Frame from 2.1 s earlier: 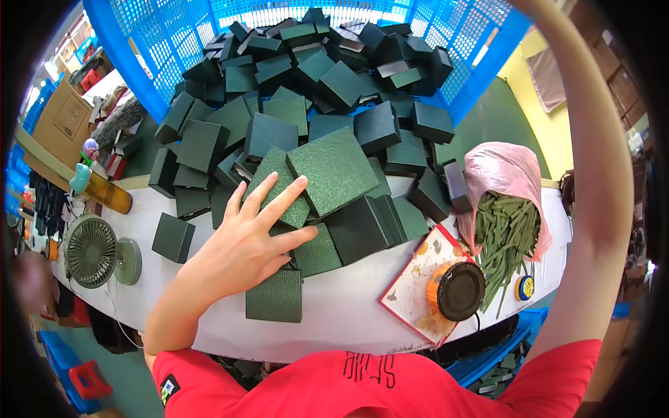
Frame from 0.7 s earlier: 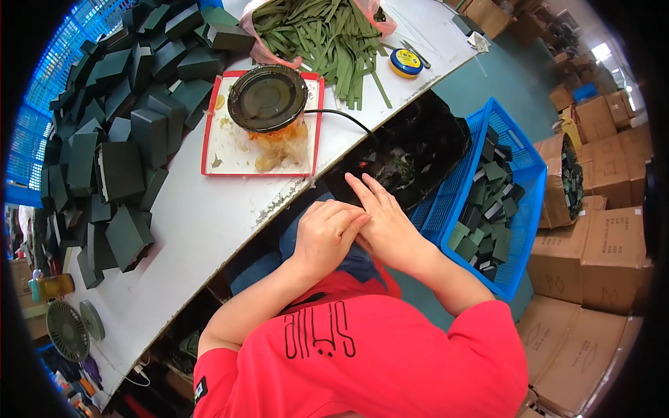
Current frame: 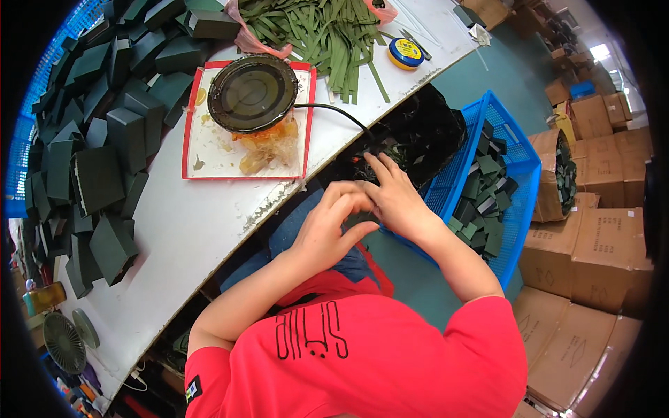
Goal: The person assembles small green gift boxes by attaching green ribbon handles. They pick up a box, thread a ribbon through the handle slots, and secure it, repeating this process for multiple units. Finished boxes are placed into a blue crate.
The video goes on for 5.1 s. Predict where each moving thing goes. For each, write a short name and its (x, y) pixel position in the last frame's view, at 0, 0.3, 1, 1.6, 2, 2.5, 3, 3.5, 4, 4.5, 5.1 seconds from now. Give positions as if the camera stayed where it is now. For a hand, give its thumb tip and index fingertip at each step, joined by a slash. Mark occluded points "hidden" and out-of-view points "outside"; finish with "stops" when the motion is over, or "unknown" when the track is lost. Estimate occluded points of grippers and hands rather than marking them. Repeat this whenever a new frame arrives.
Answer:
dark green gift box: (113, 248) (113, 248) (113, 248) (113, 248) (113, 248) (113, 248) (115, 238) (123, 231) (171, 246) (180, 225) (181, 225)
green ribbon strip: hidden hidden hidden hidden hidden hidden hidden hidden (358, 40) (313, 121) (303, 151)
left hand: (372, 224)/(369, 214) (375, 214)/(380, 202) (356, 193)/(351, 189) (341, 237)/(330, 237) (160, 252)/(151, 248) (103, 278)/(93, 248) (122, 277)/(113, 221) (142, 257)/(102, 209) (201, 272)/(160, 221) (207, 245)/(164, 198) (207, 246)/(164, 199)
right hand: (369, 204)/(360, 183) (353, 230)/(344, 218) (508, 119)/(508, 113) (415, 128)/(418, 124) (384, 118)/(382, 110) (393, 95)/(389, 88) (358, 59)/(342, 51) (324, 49)/(321, 48) (361, 29)/(361, 32) (314, 124)/(315, 132) (295, 119)/(301, 132)

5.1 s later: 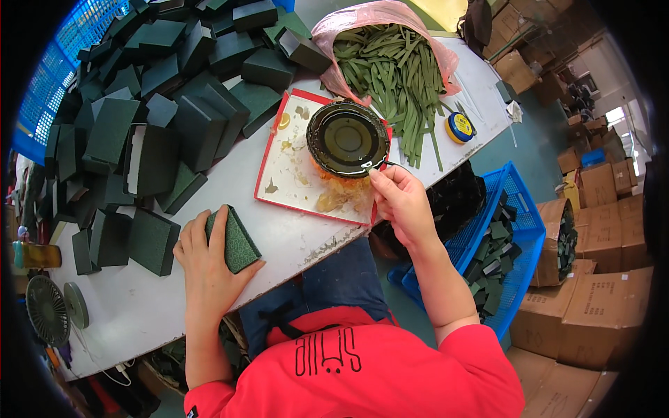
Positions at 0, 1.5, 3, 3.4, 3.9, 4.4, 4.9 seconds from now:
dark green gift box: (235, 240) (286, 264) (295, 263) (263, 262) (274, 260) stops
green ribbon strip: (374, 201) hidden (349, 260) (382, 224) (349, 248) (349, 245) (353, 274)
left hand: (252, 266)/(222, 210) (297, 295)/(294, 223) (309, 292)/(298, 223) (281, 294)/(253, 225) (288, 292)/(270, 225) (289, 293)/(274, 226) (294, 296)/(278, 225)
right hand: (374, 172)/(374, 184) (306, 283)/(321, 286) (386, 230)/(368, 222) (413, 196)/(397, 188) (379, 181)/(368, 189) (372, 173)/(365, 186) (370, 207)/(364, 219)

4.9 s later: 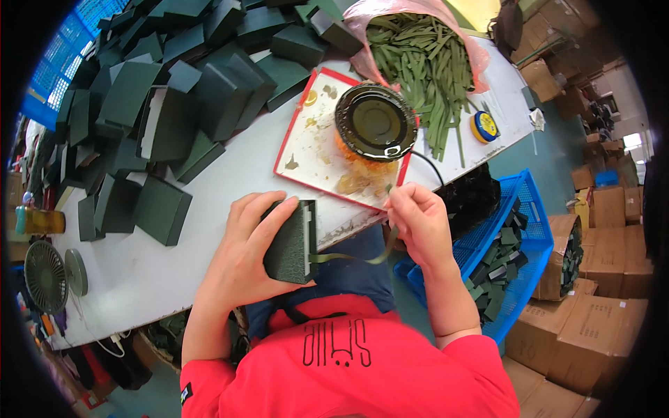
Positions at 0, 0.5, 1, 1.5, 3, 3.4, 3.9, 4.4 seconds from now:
dark green gift box: (292, 241) (306, 262) (314, 264) (312, 258) (243, 221) (251, 220) (248, 221) (262, 225)
green ribbon strip: (368, 260) (362, 291) (336, 283) (337, 272) (248, 221) (254, 228) (254, 230) (257, 241)
green ribbon strip: hidden hidden hidden hidden (447, 136) (414, 159) (396, 190) (405, 174)
left hand: (304, 277)/(297, 201) (316, 297)/(318, 209) (308, 290)/(330, 227) (307, 282)/(323, 219) (252, 257)/(258, 215) (262, 253)/(265, 207) (261, 253)/(264, 207) (274, 260)/(262, 184)
right hand: (392, 192)/(384, 204) (337, 237)/(341, 250) (332, 240)/(340, 254) (328, 236)/(335, 250) (454, 135)/(448, 130) (415, 164)/(409, 171) (399, 155)/(396, 167) (393, 197)/(392, 203)

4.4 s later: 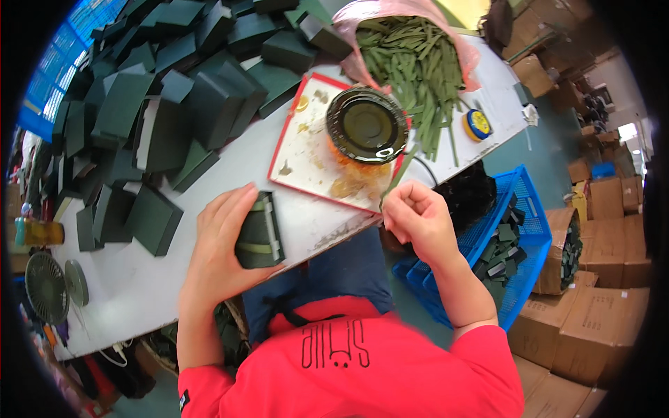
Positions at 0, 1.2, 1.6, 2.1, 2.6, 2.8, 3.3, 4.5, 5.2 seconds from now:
dark green gift box: (258, 231) (290, 259) (273, 241) (289, 247) (273, 245) (285, 244) hidden (296, 269) (299, 263)
green ribbon strip: (254, 247) (296, 277) (275, 257) (278, 268) (263, 263) (274, 264) hidden (294, 284) (295, 281)
green ribbon strip: (398, 176) hidden (314, 251) (356, 242) (356, 236) (356, 225) (349, 234) (342, 276) (344, 270)
left hand: (271, 265)/(257, 191) (303, 278)/(317, 219) (294, 265)/(288, 189) (296, 281)/(284, 203) (276, 278)/(261, 203) (286, 279)/(277, 204) unknown
right hand: (386, 199)/(386, 205) (316, 271)/(326, 276) (344, 266)/(339, 260) (391, 222)/(373, 205) (426, 190)/(413, 185) (407, 171)/(394, 176) (392, 159)/(385, 173) (327, 237)/(335, 247) (329, 232)/(325, 247)

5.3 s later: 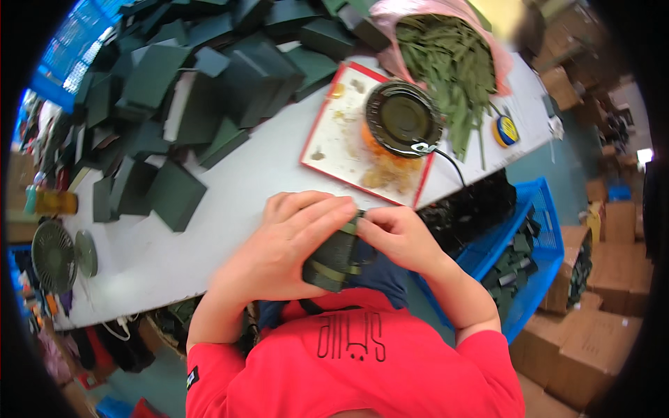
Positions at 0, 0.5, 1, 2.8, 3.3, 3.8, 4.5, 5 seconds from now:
dark green gift box: (333, 252) (193, 280) (146, 294) stops
dark green gift box: (177, 194) (177, 194) (177, 194) (255, 217) (258, 214) (258, 214) (321, 230) (326, 232)
green ribbon strip: (325, 271) (237, 263) hidden (141, 239) stops
green ribbon strip: (366, 261) (249, 267) hidden (148, 244) stops
green ribbon strip: (481, 149) (481, 149) (481, 149) (432, 174) (423, 184) (419, 196) (353, 236) (353, 241)
left hand: (330, 278)/(356, 207) (226, 309)/(207, 253) (173, 226)/(149, 196) (243, 253)/(264, 216) (266, 243)/(267, 195) (266, 242)/(254, 185) (321, 264)/(331, 182) (325, 266)/(339, 186)
right hand: (357, 227)/(354, 238) (413, 200)/(409, 196) (490, 160)/(492, 163) (443, 164)/(435, 171) (433, 161)/(427, 174) (427, 157)/(425, 173) (353, 248)/(359, 255) (343, 258)/(358, 267)

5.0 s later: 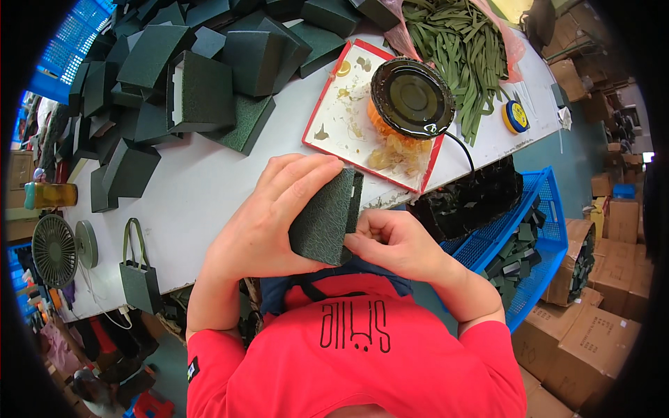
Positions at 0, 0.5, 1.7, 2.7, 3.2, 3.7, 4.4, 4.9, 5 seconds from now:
dark green gift box: (326, 216) (314, 208) (286, 223) (316, 228) (321, 228) (328, 236) (324, 231) (329, 231) (322, 230)
green ribbon strip: (355, 225) (355, 229) (383, 220) (386, 220) (387, 238) (374, 257) (378, 237) (366, 242) (380, 237)
left hand: (327, 252)/(339, 166) (317, 237)/(323, 158) (293, 257)/(285, 180) (313, 259)/(323, 184) (316, 261)/(333, 180) (328, 266)/(346, 182) (319, 258)/(339, 182) (322, 258)/(343, 184) (321, 261)/(335, 180)
right hand: (345, 244)/(361, 252) (367, 220)/(357, 211) (445, 171)/(430, 162) (429, 138)/(423, 150) (406, 191)/(404, 195) (359, 212)/(371, 218) (370, 200)/(357, 208) (365, 197)/(356, 206) (397, 174)/(375, 176)

